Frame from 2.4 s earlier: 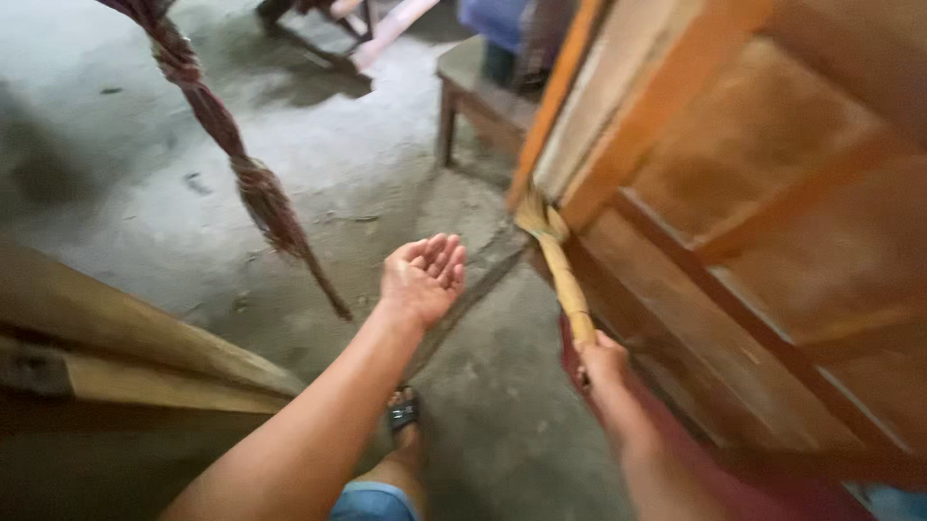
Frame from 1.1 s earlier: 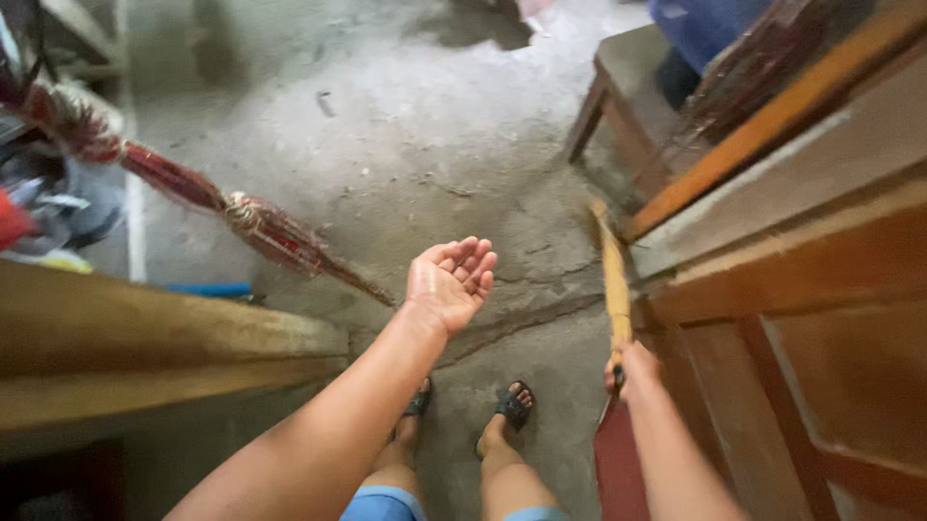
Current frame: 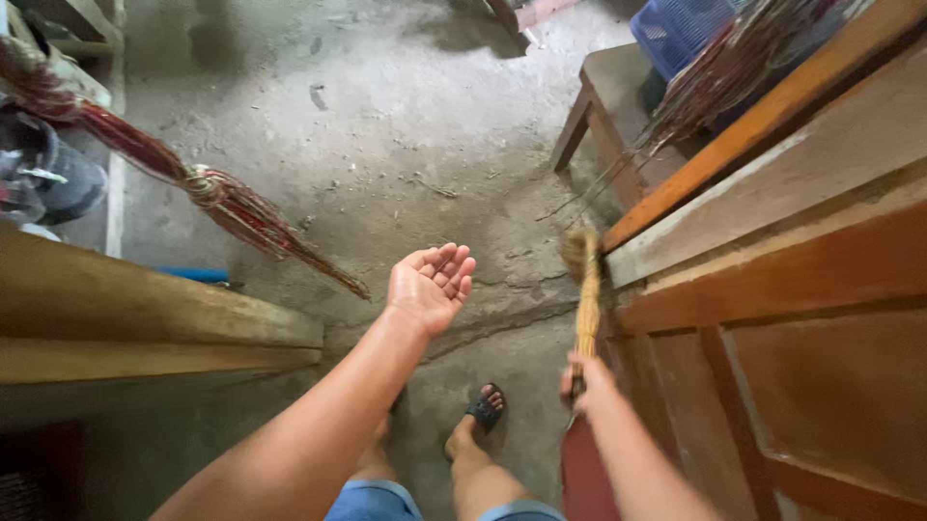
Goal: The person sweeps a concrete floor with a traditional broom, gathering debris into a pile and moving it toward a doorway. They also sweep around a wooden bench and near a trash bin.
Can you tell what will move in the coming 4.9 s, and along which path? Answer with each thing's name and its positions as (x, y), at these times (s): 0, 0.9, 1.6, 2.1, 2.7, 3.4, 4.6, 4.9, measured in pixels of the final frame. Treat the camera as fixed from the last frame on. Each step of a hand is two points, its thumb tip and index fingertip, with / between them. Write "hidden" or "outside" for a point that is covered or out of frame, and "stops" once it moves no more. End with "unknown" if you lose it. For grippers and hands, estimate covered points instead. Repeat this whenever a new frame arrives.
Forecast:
straw broom with yellow handle: (588, 304) (501, 265) (529, 291) (561, 376) (680, 520) (684, 424) (612, 344) (553, 219)
left hand: (435, 251)/(451, 248) (436, 256)/(452, 253) (443, 257)/(459, 255) (457, 289)/(480, 288) (358, 345)/(384, 336) (224, 345)/(243, 337) (288, 290)/(310, 278) (338, 261)/(357, 251)
right hand: (570, 348)/(574, 353) (513, 350)/(513, 353) (540, 342)/(544, 352) (565, 411)/(554, 409) (524, 364)/(511, 362) (531, 478)/(541, 479) (557, 322)/(560, 323) (537, 319)/(548, 318)

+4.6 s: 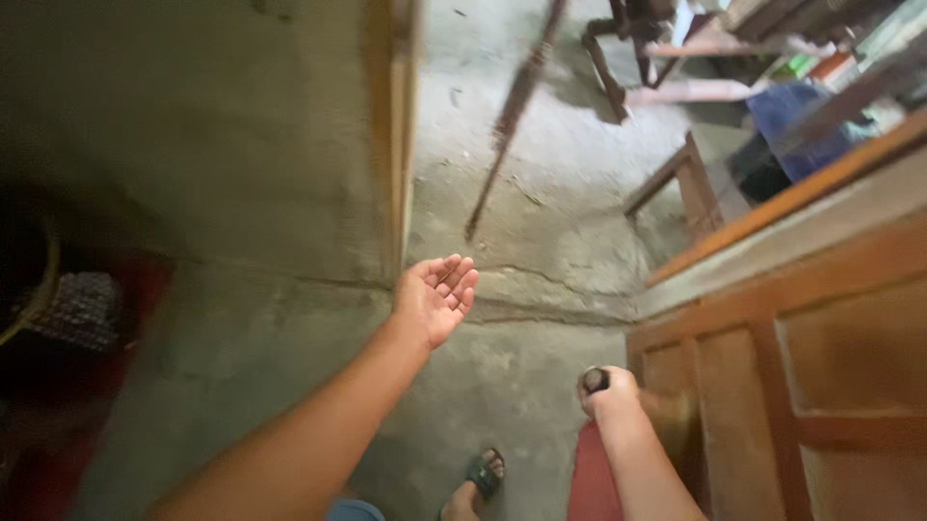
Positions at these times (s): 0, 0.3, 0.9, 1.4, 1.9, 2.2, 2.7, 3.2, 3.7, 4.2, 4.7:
straw broom with yellow handle: (645, 402) (626, 282) (643, 313) (652, 446) (622, 377) (687, 482) (741, 306) (741, 399) (795, 340) (800, 356) (609, 379)
left hand: (440, 263)/(456, 259) (484, 254)/(497, 252) (486, 267)/(501, 267) (511, 273)/(527, 274) (507, 296)/(525, 296) (528, 323)/(545, 325) (535, 313)/(555, 313) (533, 321)/(552, 322) (539, 330)/(561, 331) (507, 300)/(526, 300) (510, 298)/(523, 299)
right hand: (600, 369)/(603, 370) (588, 359)/(596, 363) (616, 368)/(620, 371) (656, 436)/(660, 433) (633, 436)/(625, 443) (698, 466)/(702, 459) (684, 404)/(729, 386) (674, 473)/(730, 436) (724, 420)/(773, 410) (667, 440)/(724, 436) (584, 428)/(575, 436)

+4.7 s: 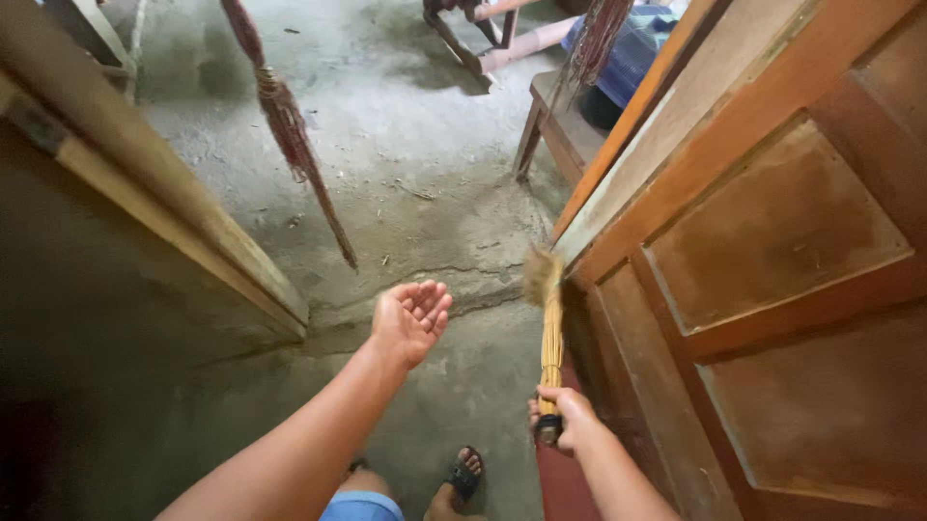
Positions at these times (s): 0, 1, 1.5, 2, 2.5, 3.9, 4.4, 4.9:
straw broom with yellow handle: (552, 333) (407, 214) (518, 255) (481, 173) (476, 158) (403, 156) (458, 135) (438, 117)
left hand: (417, 287)/(431, 284) (356, 183)/(370, 182) (386, 183)/(397, 183) (408, 154)/(419, 154) (409, 133)/(419, 131) (296, 79)/(307, 80) (305, 69)/(315, 68) (315, 60)/(327, 61)
right hand: (541, 387)/(537, 397) (431, 255)/(434, 262) (501, 279)/(511, 284) (502, 221)/(504, 213) (499, 171)/(501, 178) (395, 170)/(403, 173) (438, 171)/(446, 172) (442, 153)/(448, 152)

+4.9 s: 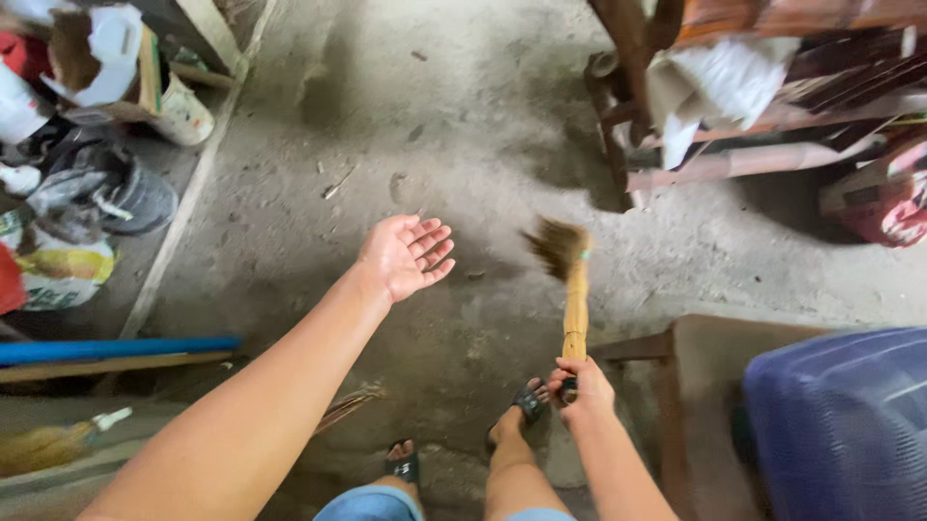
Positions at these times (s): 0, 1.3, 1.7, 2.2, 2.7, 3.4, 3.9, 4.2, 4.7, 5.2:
straw broom with yellow handle: (575, 297) (615, 303) (614, 336) (642, 387) (671, 320) (594, 347) (568, 305) (645, 335) (537, 364) (646, 351)
left hand: (415, 222)/(434, 224) (493, 234)/(508, 252) (543, 248)/(541, 236) (563, 240)/(595, 183) (551, 250)/(581, 181) (539, 242)/(580, 174) (545, 239)/(589, 171) (543, 238)/(591, 170) (546, 242)/(591, 168) (539, 249)/(586, 176)
right hand: (564, 363)/(573, 363) (579, 330)/(582, 334) (631, 374)/(628, 379) (634, 403)/(641, 407) (671, 375)/(670, 380) (628, 411)/(633, 392) (584, 362)/(578, 357) (643, 420)/(665, 399) (541, 407)/(542, 407) (656, 401)/(660, 392)

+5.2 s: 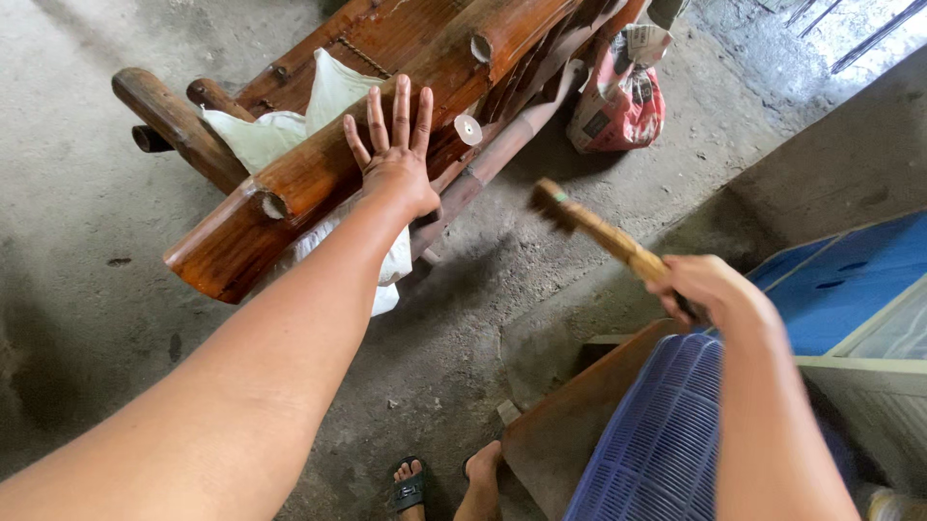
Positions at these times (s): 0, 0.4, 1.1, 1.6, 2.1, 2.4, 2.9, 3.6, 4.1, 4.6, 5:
straw broom with yellow handle: (608, 239) (463, 307) (603, 323) (618, 281) (584, 306) (477, 320) (573, 246) (572, 263) (717, 211) (555, 236) (518, 190)
left hand: (430, 208)/(423, 85) (436, 208)/(429, 85) (440, 207)/(443, 97) (438, 201)/(446, 91) (462, 203)/(470, 88) (461, 197)/(478, 84) (461, 193)/(463, 89) (475, 189)/(502, 117) (456, 146)/(473, 121) (447, 155)/(465, 129) (445, 152)/(456, 133)
right hand: (650, 284)/(646, 271) (512, 334)/(511, 338) (584, 339)/(587, 341) (720, 334)/(715, 319) (608, 337)/(619, 341) (525, 352)/(521, 348) (583, 303)/(588, 309) (576, 341)/(586, 347) (689, 253)/(695, 254) (633, 310)/(632, 273) (541, 242)/(538, 240)

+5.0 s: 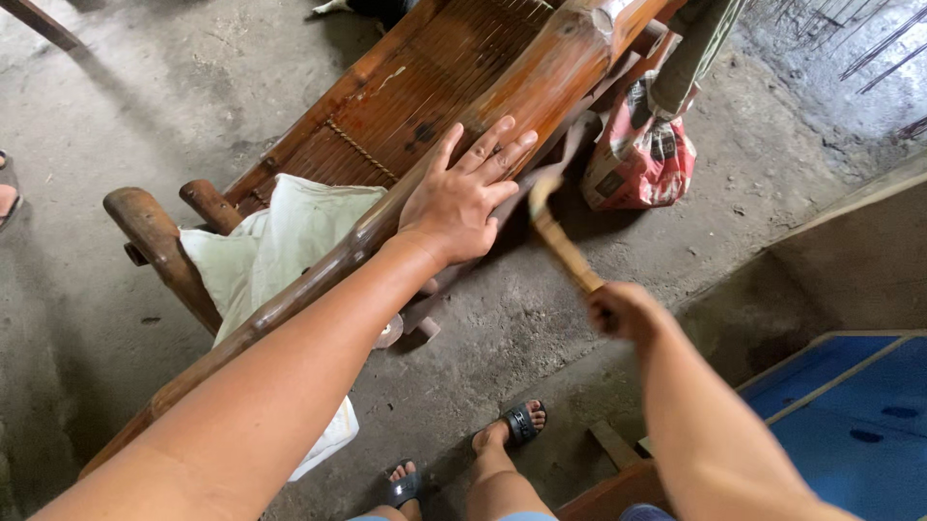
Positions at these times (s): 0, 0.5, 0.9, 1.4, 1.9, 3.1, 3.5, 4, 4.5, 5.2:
straw broom with yellow handle: (562, 246) (638, 257) (643, 202) (665, 245) (521, 346) (703, 378) (579, 361) (654, 310) (699, 356) (607, 335)
left hand: (495, 219)/(507, 201) (490, 226)/(502, 209) (506, 234)/(516, 220) (500, 255)/(506, 241) (504, 238)/(510, 236) (491, 239)/(495, 230) (478, 227)/(482, 219) (479, 215)/(480, 212) (504, 197)/(515, 199) (422, 289)/(434, 249)
right hand: (584, 299)/(581, 296) (704, 331)/(702, 303) (667, 265)/(656, 257) (690, 314)/(699, 290) (596, 416)/(585, 379) (702, 422)/(711, 425) (676, 437)/(665, 420) (673, 364)/(684, 361) (757, 446)/(761, 441) (664, 409)/(668, 409)

